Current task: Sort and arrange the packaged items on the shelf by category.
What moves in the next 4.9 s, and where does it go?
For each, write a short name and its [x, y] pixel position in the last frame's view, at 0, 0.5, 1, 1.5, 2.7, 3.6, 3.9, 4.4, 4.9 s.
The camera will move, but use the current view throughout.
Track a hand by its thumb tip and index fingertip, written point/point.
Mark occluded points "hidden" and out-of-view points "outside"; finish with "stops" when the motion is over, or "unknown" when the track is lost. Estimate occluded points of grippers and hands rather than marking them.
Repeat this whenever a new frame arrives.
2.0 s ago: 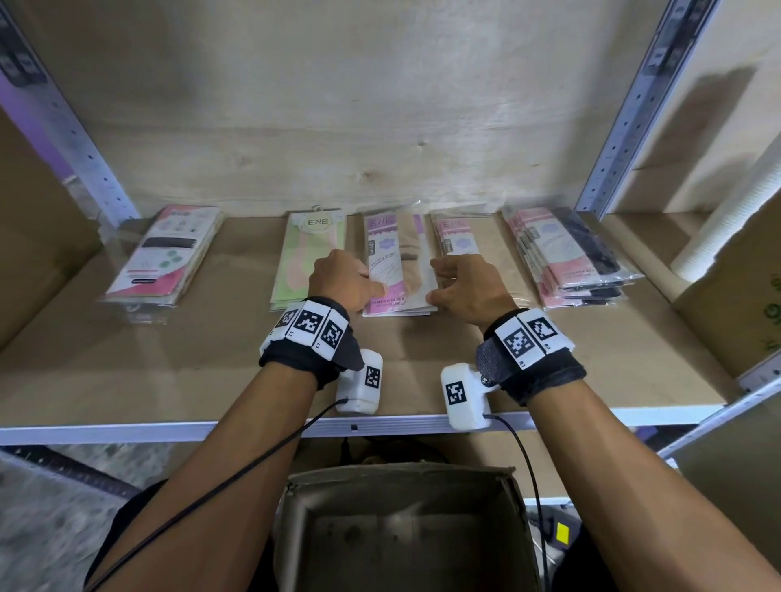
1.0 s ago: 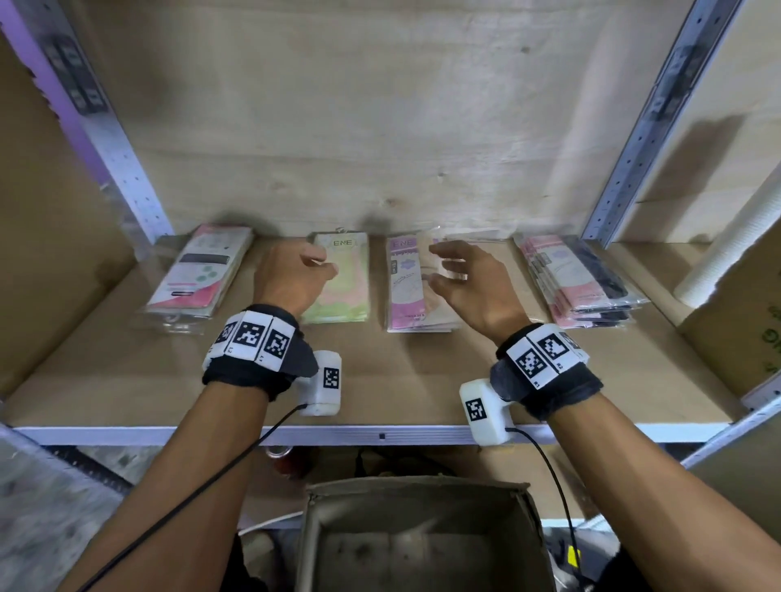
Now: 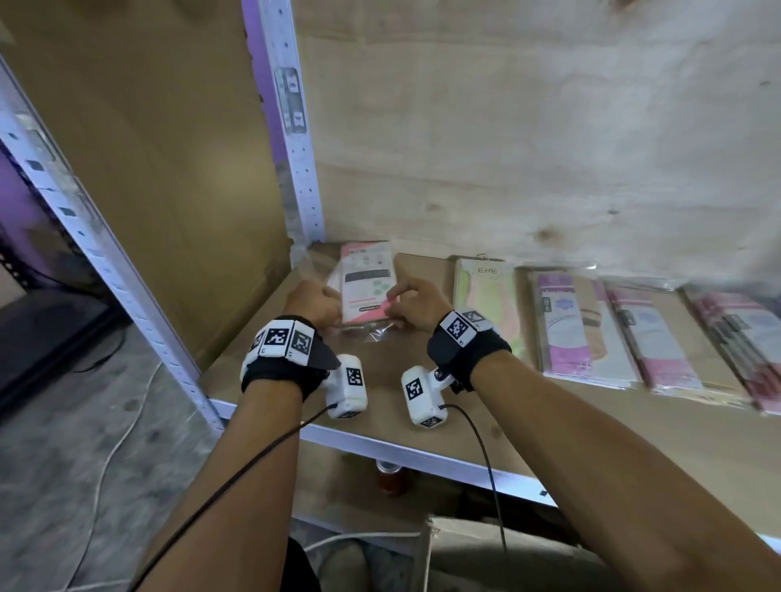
pink and beige ENE stocking packet: [367, 283] [460, 248] [563, 307] [600, 366] [632, 330] [676, 329] [675, 334] [689, 341] [673, 328]
left hand: [333, 314]/[343, 312] [417, 257]/[412, 252] [580, 309]/[569, 296] [543, 280]/[543, 293] [612, 318]/[597, 343] [682, 362]/[644, 337] [679, 365]/[635, 336] [689, 339]/[646, 319] [508, 277]/[503, 294]
right hand: [390, 314]/[391, 301] [512, 238]/[505, 243] [608, 349]/[588, 339] [675, 422]/[643, 400] [676, 372]/[658, 361] [733, 365]/[742, 350] [730, 371]/[733, 358] [738, 369]/[744, 362] [625, 365]/[615, 362]

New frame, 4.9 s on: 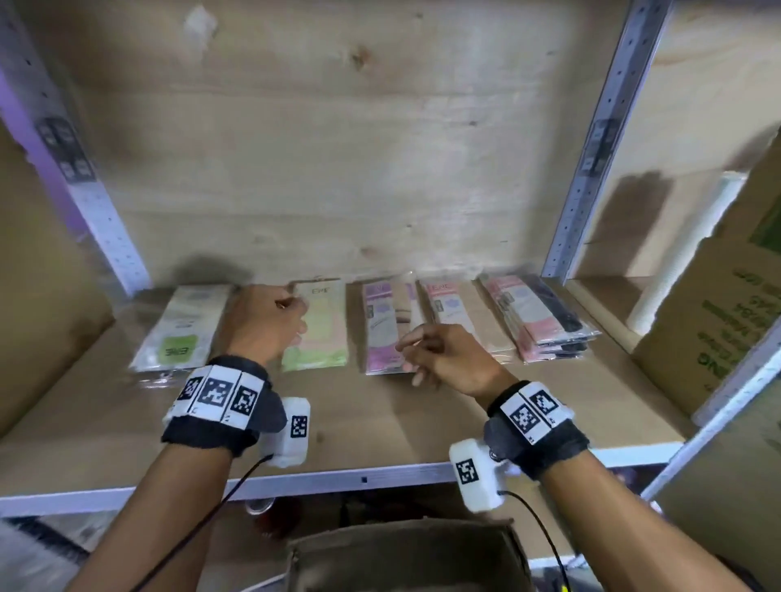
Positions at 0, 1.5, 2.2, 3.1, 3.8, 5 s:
green and lilac ENE sock packet: [183, 327] [199, 322] [314, 312] [375, 360] [340, 289] [314, 320]
left hand: [306, 295]/[306, 311] [101, 326]/[113, 333] [299, 303]/[298, 319] [322, 290]/[334, 298] [323, 316]/[319, 308] [287, 346]/[292, 336]
right hand: [408, 351]/[404, 350] [215, 334]/[233, 308] [345, 307]/[344, 312] [416, 363]/[407, 364] [359, 314]/[362, 313] [336, 345]/[347, 336]

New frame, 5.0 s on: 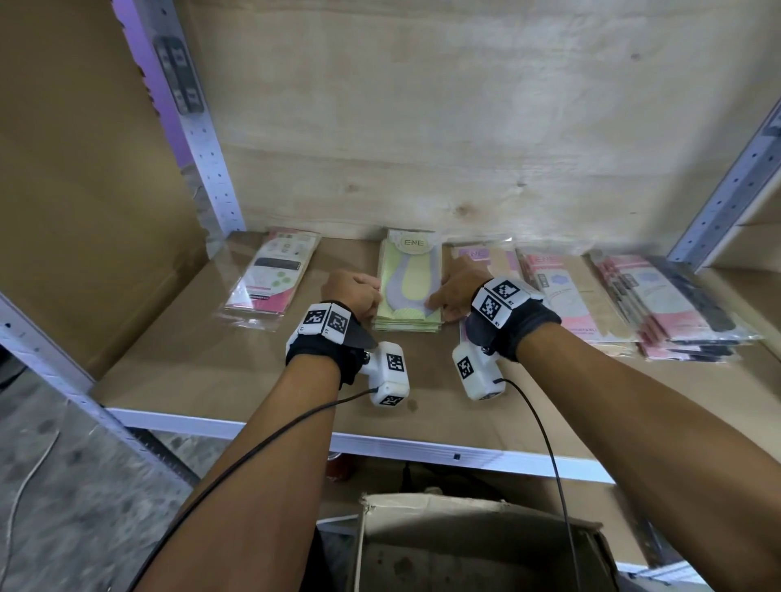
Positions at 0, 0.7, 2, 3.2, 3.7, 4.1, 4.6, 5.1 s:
pink and beige ENE stocking packet bundle: [275, 273] [275, 273] [329, 228] [490, 344] [492, 332] [526, 300] [566, 282] [560, 292]
left hand: [375, 304]/[383, 293] [363, 290]/[373, 282] [284, 251]/[286, 212] [459, 243]/[453, 263] [429, 235]/[444, 267] [541, 326]/[531, 330] [570, 318]/[563, 307] [581, 309]/[549, 293]
right hand: [428, 309]/[442, 301] [426, 305]/[444, 289] [342, 198]/[343, 203] [547, 343]/[533, 325] [556, 322]/[554, 326] [572, 301]/[571, 298] [611, 317]/[615, 293] [622, 319]/[625, 302]

